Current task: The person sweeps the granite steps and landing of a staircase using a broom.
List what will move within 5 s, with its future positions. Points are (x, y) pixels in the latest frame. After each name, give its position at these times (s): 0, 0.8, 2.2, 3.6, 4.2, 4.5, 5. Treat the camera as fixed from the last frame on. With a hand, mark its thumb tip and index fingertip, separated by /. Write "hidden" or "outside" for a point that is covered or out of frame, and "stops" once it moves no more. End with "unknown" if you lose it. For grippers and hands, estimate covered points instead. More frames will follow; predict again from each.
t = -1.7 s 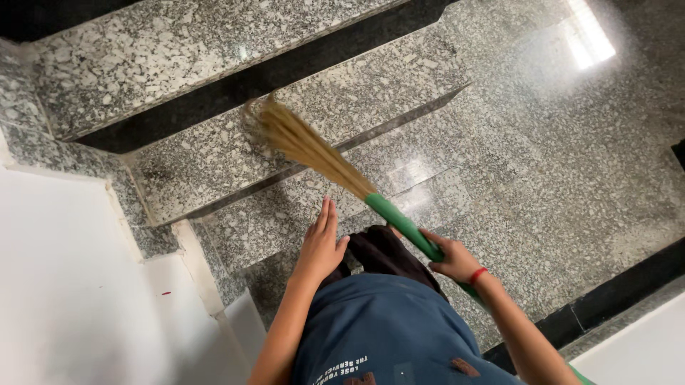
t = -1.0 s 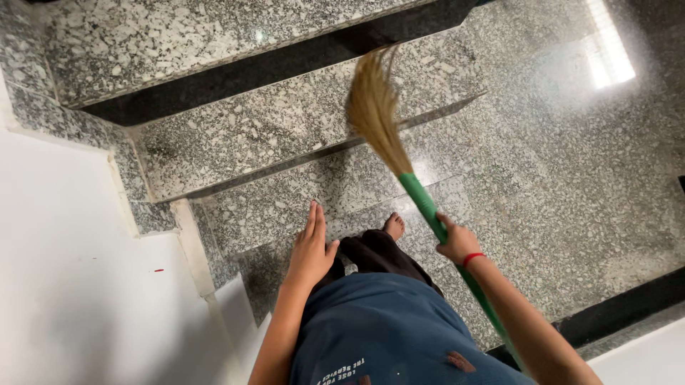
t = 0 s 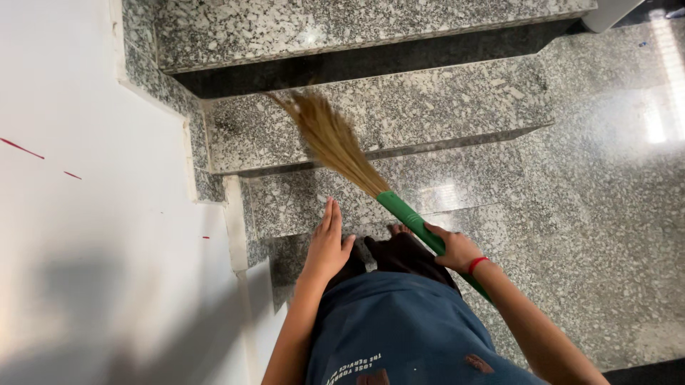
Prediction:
grass broom with green handle: (400, 210) (404, 136) (373, 140) (369, 111) (374, 108) (369, 132) (365, 131)
left hand: (354, 235)/(334, 201) (369, 222)/(340, 197) (363, 234)/(327, 216) (372, 244)/(332, 236) (394, 238)/(355, 234) (395, 239)/(354, 235) (396, 244)/(355, 245)
right hand: (439, 259)/(427, 223) (457, 172)/(437, 140) (425, 166)/(402, 136) (421, 131)/(397, 103) (422, 128)/(400, 101) (426, 143)/(396, 120) (422, 138)/(393, 117)

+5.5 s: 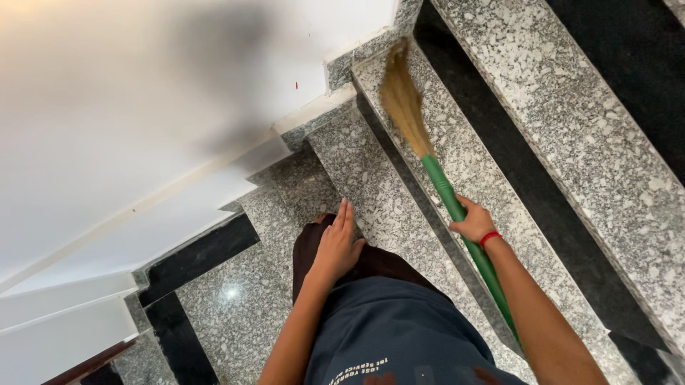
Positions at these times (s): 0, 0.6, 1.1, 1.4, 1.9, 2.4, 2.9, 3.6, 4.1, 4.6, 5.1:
grass broom with green handle: (439, 178) (447, 175) (486, 179) (442, 182) (476, 181) (437, 211) (454, 210) (463, 196) (473, 208) (443, 230) (462, 240)
left hand: (362, 241)/(349, 203) (359, 245)/(345, 207) (359, 244)/(346, 206) (360, 242)/(346, 205) (360, 244)/(348, 207) (368, 242)/(359, 204) (367, 248)/(360, 209) (373, 248)/(368, 209) (373, 242)/(368, 205) (382, 247)/(378, 208) (387, 252)/(388, 213)
right hand: (453, 227)/(458, 193) (455, 222)/(463, 188) (492, 239)/(505, 205) (457, 234)/(460, 200) (479, 234)/(490, 202) (460, 270)/(462, 231) (461, 269)/(470, 227) (470, 250)/(476, 211) (485, 274)/(493, 231) (464, 291)/(463, 248) (470, 303)/(476, 262)

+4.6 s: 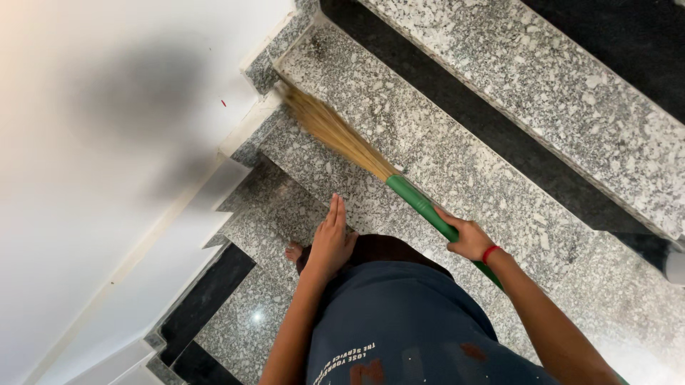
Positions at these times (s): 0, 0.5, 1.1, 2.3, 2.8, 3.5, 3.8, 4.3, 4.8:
grass broom with green handle: (412, 196) (434, 199) (427, 162) (419, 218) (459, 218) (480, 246) (438, 285) (524, 280) (542, 344)
left hand: (355, 235)/(339, 199) (362, 238)/(350, 200) (353, 241)/(339, 206) (368, 239)/(359, 201) (371, 247)/(367, 209) (379, 249)/(386, 210) (376, 254)/(385, 215) (423, 269)/(430, 230) (482, 297)/(488, 258)
right hand: (450, 247)/(436, 206) (460, 257)/(454, 215) (444, 215)/(442, 175) (463, 271)/(445, 231) (486, 280)/(481, 236) (487, 315)/(495, 271) (466, 362)/(460, 310) (532, 349)/(538, 304) outside/(574, 379)

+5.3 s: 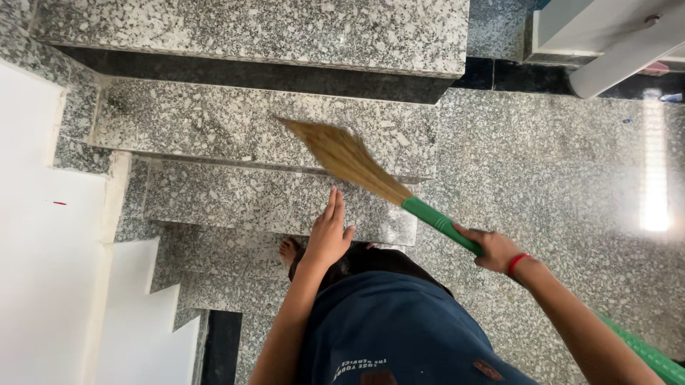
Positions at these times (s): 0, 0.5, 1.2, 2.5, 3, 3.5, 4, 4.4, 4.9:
grass broom with green handle: (429, 215) (484, 209) (495, 301) (427, 273) (328, 256) (257, 241) (176, 240) (177, 241) (144, 215)
left hand: (353, 227)/(337, 192) (364, 226)/(351, 191) (371, 234)/(364, 197) (325, 252)/(313, 217) (252, 262)/(229, 233) (189, 283)/(162, 264) (161, 320)/(123, 314) (114, 315)/(81, 307) outside
right hand: (480, 258)/(452, 225) (532, 270)/(513, 226) (566, 366)/(533, 318) (477, 329)/(451, 288) (379, 294)/(351, 260) (306, 269)/(279, 242) (196, 254)/(188, 230) (204, 270)/(205, 234) (156, 252)/(175, 215)

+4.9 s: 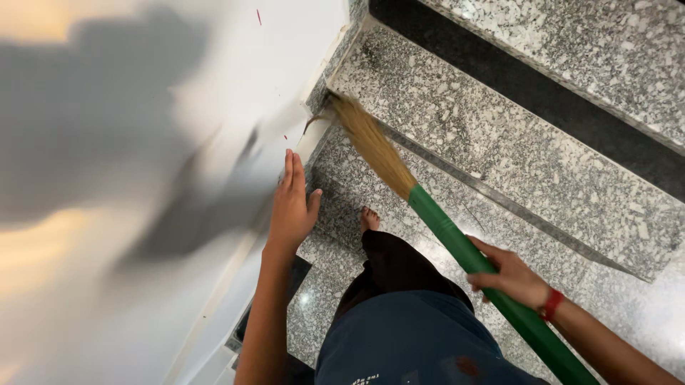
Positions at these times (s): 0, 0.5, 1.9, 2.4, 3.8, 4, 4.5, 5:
grass broom with green handle: (437, 220) (430, 247) (312, 235) (317, 256) (331, 253) (311, 234) (310, 244) (346, 263)
left hand: (317, 189)/(294, 154) (336, 208)/(322, 171) (286, 198)/(301, 173) (282, 199)/(296, 176) (284, 201)/(300, 177) stops
right hand: (464, 278)/(468, 236) (456, 311)/(460, 269) (297, 292)/(324, 257) (299, 300)/(325, 278) (304, 296)/(335, 279) (290, 271)/(321, 250) (284, 291)/(319, 267) (312, 302)/(347, 289)

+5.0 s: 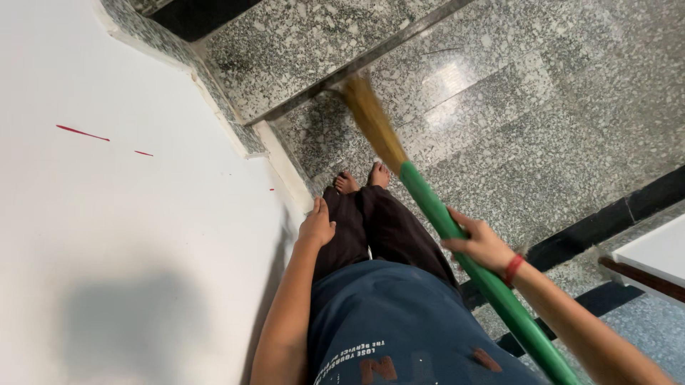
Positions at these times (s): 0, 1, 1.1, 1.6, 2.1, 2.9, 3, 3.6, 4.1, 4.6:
grass broom with green handle: (424, 196) (394, 219) (408, 217) (427, 222) (435, 219) (419, 215) (434, 208) (412, 194) (465, 165) (435, 206)
left hand: (334, 224)/(321, 197) (327, 230)/(314, 206) (328, 232)/(316, 207) (329, 230)/(316, 208) (327, 228)/(312, 205) (323, 233)/(307, 211) (326, 232)/(310, 211) (330, 219)/(316, 195) (329, 220)/(315, 195) (337, 208)/(326, 183)
right hand: (444, 245)/(448, 208) (410, 252)/(409, 218) (418, 246)/(420, 218) (473, 306)/(472, 252) (471, 265)/(463, 243) (454, 259)/(449, 238) (460, 258)/(460, 235) (442, 236)/(440, 214) (472, 216)/(482, 195) (457, 258)/(457, 235)

